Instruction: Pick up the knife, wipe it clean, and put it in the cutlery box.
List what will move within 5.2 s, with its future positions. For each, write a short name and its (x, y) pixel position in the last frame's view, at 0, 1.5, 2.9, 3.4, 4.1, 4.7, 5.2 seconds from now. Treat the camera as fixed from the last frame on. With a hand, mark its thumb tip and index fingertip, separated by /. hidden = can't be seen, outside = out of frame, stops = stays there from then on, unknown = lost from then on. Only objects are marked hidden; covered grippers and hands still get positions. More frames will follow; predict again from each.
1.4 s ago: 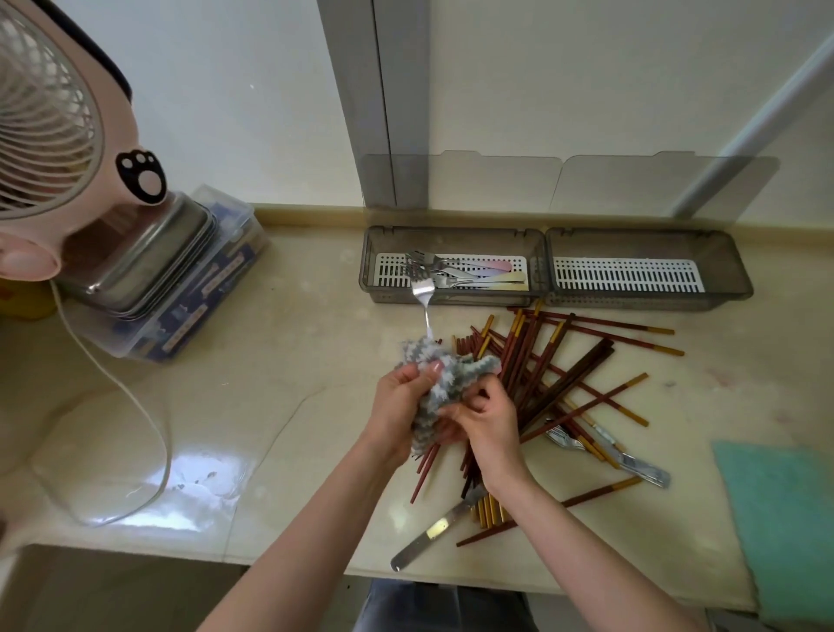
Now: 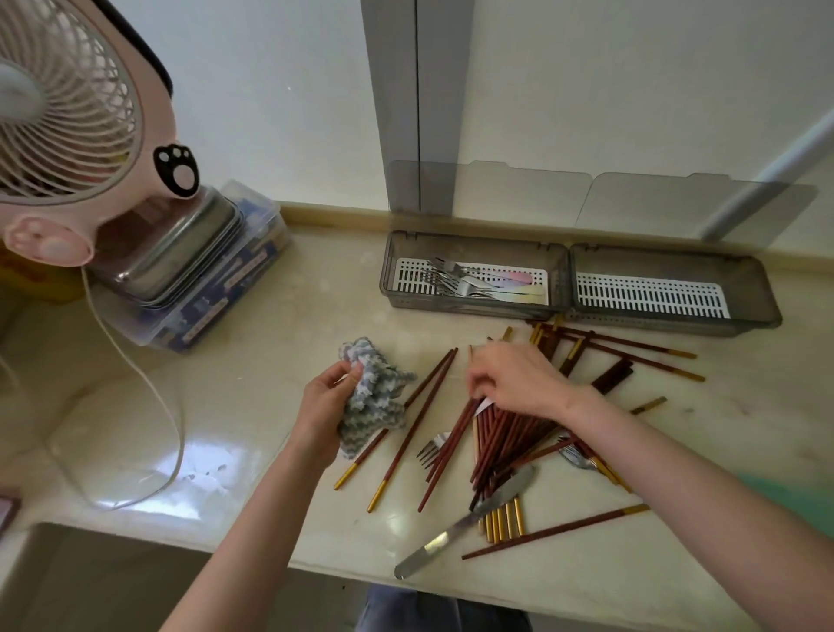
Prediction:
gray and white striped cloth: (370, 394) (436, 385) (443, 383) (452, 409) (431, 398) (439, 399) (463, 406)
small metal fork: (459, 427) (439, 384) (435, 349) (472, 328) (495, 287) (489, 289) (489, 289)
large metal fork: (582, 459) (582, 459) (582, 459) (582, 459) (582, 459) (623, 466) (614, 471)
left hand: (364, 364)/(376, 365) (437, 372)/(443, 377) (443, 358)/(450, 362) (484, 396)/(461, 400) (428, 363)/(434, 381) (431, 364)/(445, 374) (458, 367)/(471, 381)
right hand: (475, 383)/(467, 392) (456, 408)/(455, 401) (461, 407)/(459, 379) (472, 348)/(470, 342) (527, 284)/(516, 276) (611, 484)/(615, 469) (624, 474)/(626, 462)

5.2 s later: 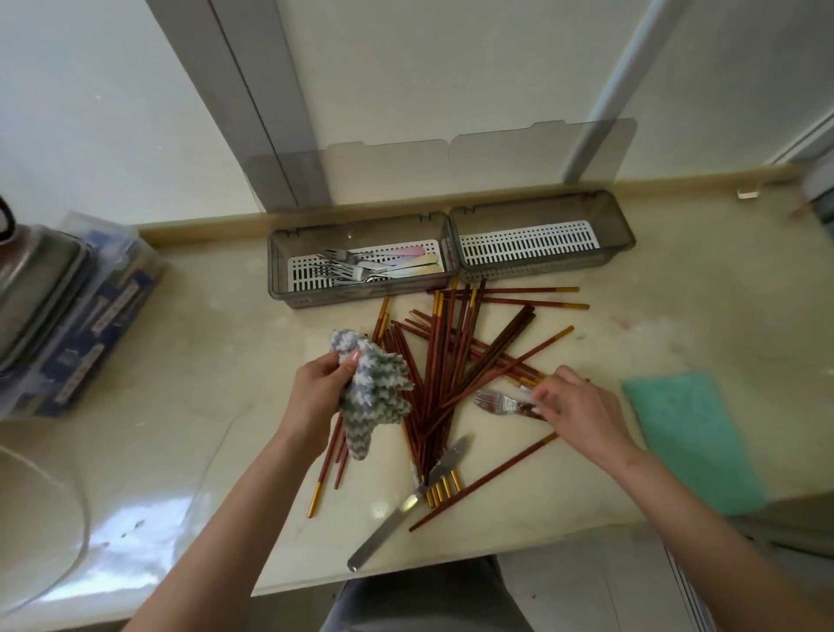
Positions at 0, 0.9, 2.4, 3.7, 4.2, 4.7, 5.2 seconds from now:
gray and white striped cloth: (371, 388) (361, 394) (321, 360) (382, 387) (355, 395) (317, 391) (370, 365)
large metal fork: (524, 408) (553, 419) (388, 405) (344, 312) (365, 247) (365, 263) (365, 263)
large metal fork: (524, 410) (554, 421) (397, 406) (420, 390) (404, 385) (412, 378) (385, 386)
left hand: (359, 352)/(373, 362) (343, 358)/(359, 363) (304, 342)/(305, 348) (393, 356)/(387, 362) (352, 367)/(358, 369) (303, 363)/(321, 364) (365, 350)/(387, 356)
right hand: (536, 409)/(536, 397) (572, 414)/(569, 416) (398, 400)/(397, 404) (381, 315)/(377, 309) (394, 242)/(382, 243) (403, 381)/(420, 366) (379, 374)/(379, 373)

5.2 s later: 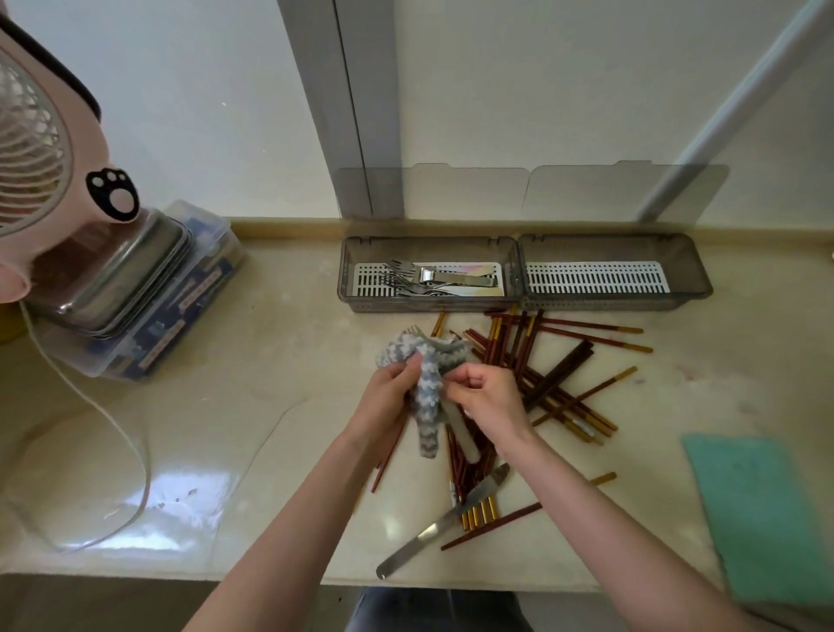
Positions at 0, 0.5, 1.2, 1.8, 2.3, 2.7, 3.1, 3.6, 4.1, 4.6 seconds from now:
gray and white striped cloth: (427, 378) (408, 388) (423, 381) (409, 392) (403, 368) (430, 376) (422, 393) (413, 415) (377, 429) (394, 425)
large metal fork: (446, 401) (447, 425) (452, 378) (426, 387) (413, 357) (427, 325) (427, 321) (435, 264) (443, 279) (443, 279)
left hand: (425, 363)/(446, 372) (402, 371)/(405, 367) (423, 366)/(439, 369) (417, 367)/(426, 377) (408, 331)/(417, 344) (440, 355)/(447, 362) (439, 366)/(434, 372) (424, 384)/(417, 392) (372, 385)/(388, 402) (390, 408)/(408, 401)
right hand: (435, 388)/(436, 387) (430, 408)/(437, 416) (449, 367)/(448, 370) (426, 381)/(418, 376) (427, 426)/(420, 387) (419, 404)/(435, 363) (455, 334)/(465, 315) (444, 262)/(442, 254) (458, 460)/(457, 454) (431, 536)/(425, 525)

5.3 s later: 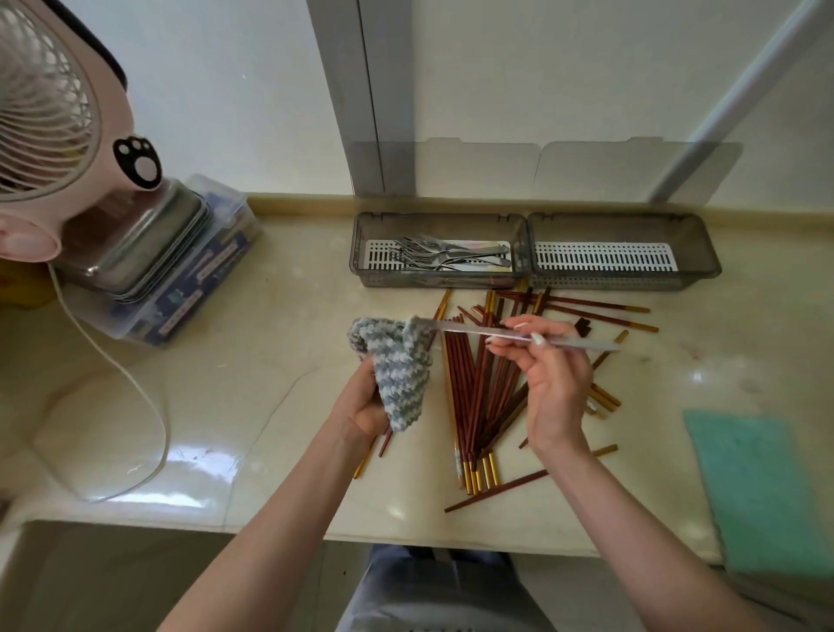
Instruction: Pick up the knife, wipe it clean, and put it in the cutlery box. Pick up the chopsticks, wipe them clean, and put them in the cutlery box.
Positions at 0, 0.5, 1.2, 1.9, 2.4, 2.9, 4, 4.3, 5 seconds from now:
gray and white striped cloth: (396, 365) (427, 355) (408, 345) (408, 314) (416, 338) (446, 359) (391, 355) (412, 354) (433, 350)
silver table knife: (515, 335) (463, 343) (424, 345) (480, 300) (427, 335) (441, 290) (452, 248) stops
pair of red gold-tipped chopsticks: (483, 354) (483, 354) (483, 354) (483, 354) (483, 354) (483, 354) (483, 354) (483, 356) (457, 356)
left hand: (395, 345)/(419, 349) (406, 326)/(447, 337) (423, 330)/(418, 335) (403, 287)/(416, 298) (416, 318)/(422, 325) (455, 352)/(457, 351) (379, 355)/(405, 353) (405, 346)/(431, 344) (441, 345)/(455, 332)
right hand: (528, 340)/(516, 332) (473, 356)/(463, 339) (463, 380)/(452, 365) (510, 362)/(504, 350) (453, 397)/(442, 364) (459, 370)/(472, 352) (485, 283)/(480, 277) (480, 336)/(497, 336) (458, 330)/(461, 334)

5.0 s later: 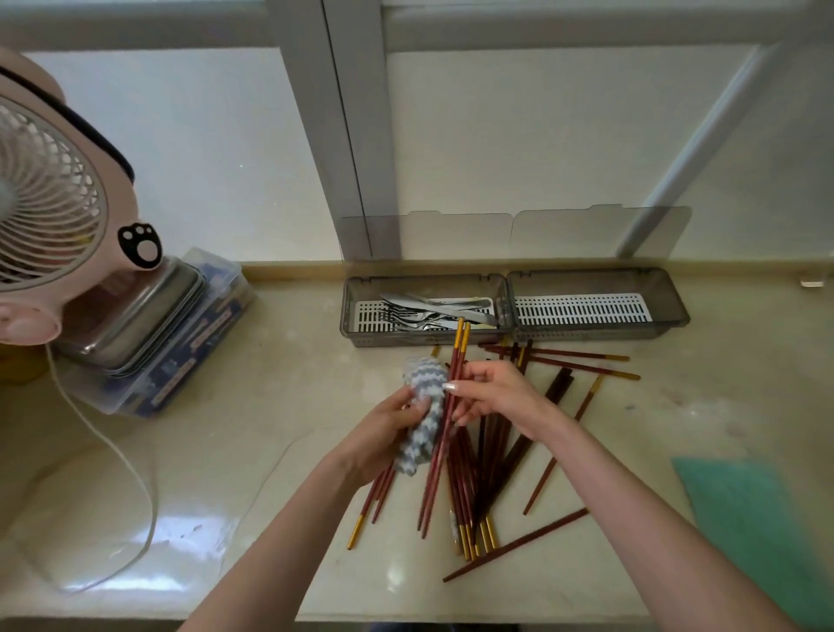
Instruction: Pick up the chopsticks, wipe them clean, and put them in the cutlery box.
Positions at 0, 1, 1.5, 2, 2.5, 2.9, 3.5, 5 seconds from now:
gray and white striped cloth: (424, 412) (446, 430) (435, 445) (441, 404) (439, 393) (402, 346) (460, 391) (448, 416)
pair of red gold-tipped chopsticks: (444, 424) (419, 497) (460, 416) (403, 343) (424, 352) (450, 367) (636, 313) (584, 308)
left hand: (431, 407)/(444, 392) (456, 421)/(453, 425) (458, 431)/(435, 442) (429, 390)/(447, 389) (450, 376)/(445, 378) (408, 332)/(401, 332) (463, 375)/(469, 375) (443, 388)/(462, 396)
right hand: (447, 391)/(450, 395) (455, 398)/(456, 393) (524, 338)/(526, 336) (488, 371)/(493, 368) (468, 404)/(461, 409) (513, 415)/(507, 420) (712, 312)/(719, 310) (622, 378)/(620, 372)

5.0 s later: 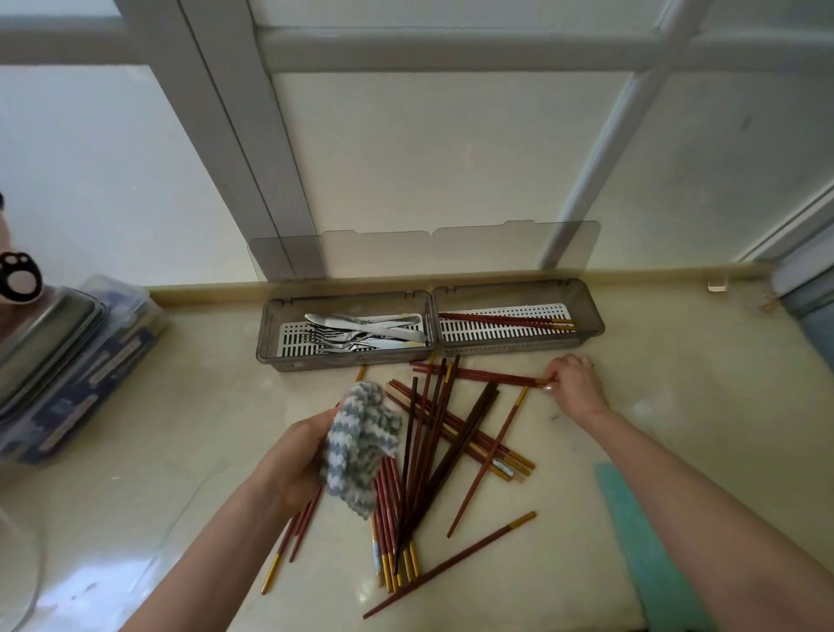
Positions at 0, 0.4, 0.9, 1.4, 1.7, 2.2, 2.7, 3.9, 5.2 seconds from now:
gray and white striped cloth: (358, 443) (366, 431) (371, 430) (361, 411) (360, 412) (328, 408) (313, 408) (380, 476) (430, 429)
pair of red gold-tipped chopsticks: (487, 375) (529, 384) (546, 371) (347, 360) (325, 375) (358, 429) (409, 430) (385, 393) (367, 375)
left hand: (353, 414)/(375, 421) (377, 416)/(386, 419) (374, 430)/(387, 422) (359, 387)/(382, 383) (363, 405)/(367, 390) (331, 391)/(329, 390) (292, 382)/(314, 380) (398, 468)/(398, 462) (432, 421)/(439, 408)
right hand: (548, 388)/(547, 382) (611, 404)/(606, 402) (623, 387)/(621, 387) (409, 418)/(403, 415) (381, 432)/(379, 439) (419, 486)/(415, 489) (482, 490)/(477, 488) (422, 444)/(417, 434) (459, 418)/(452, 410)

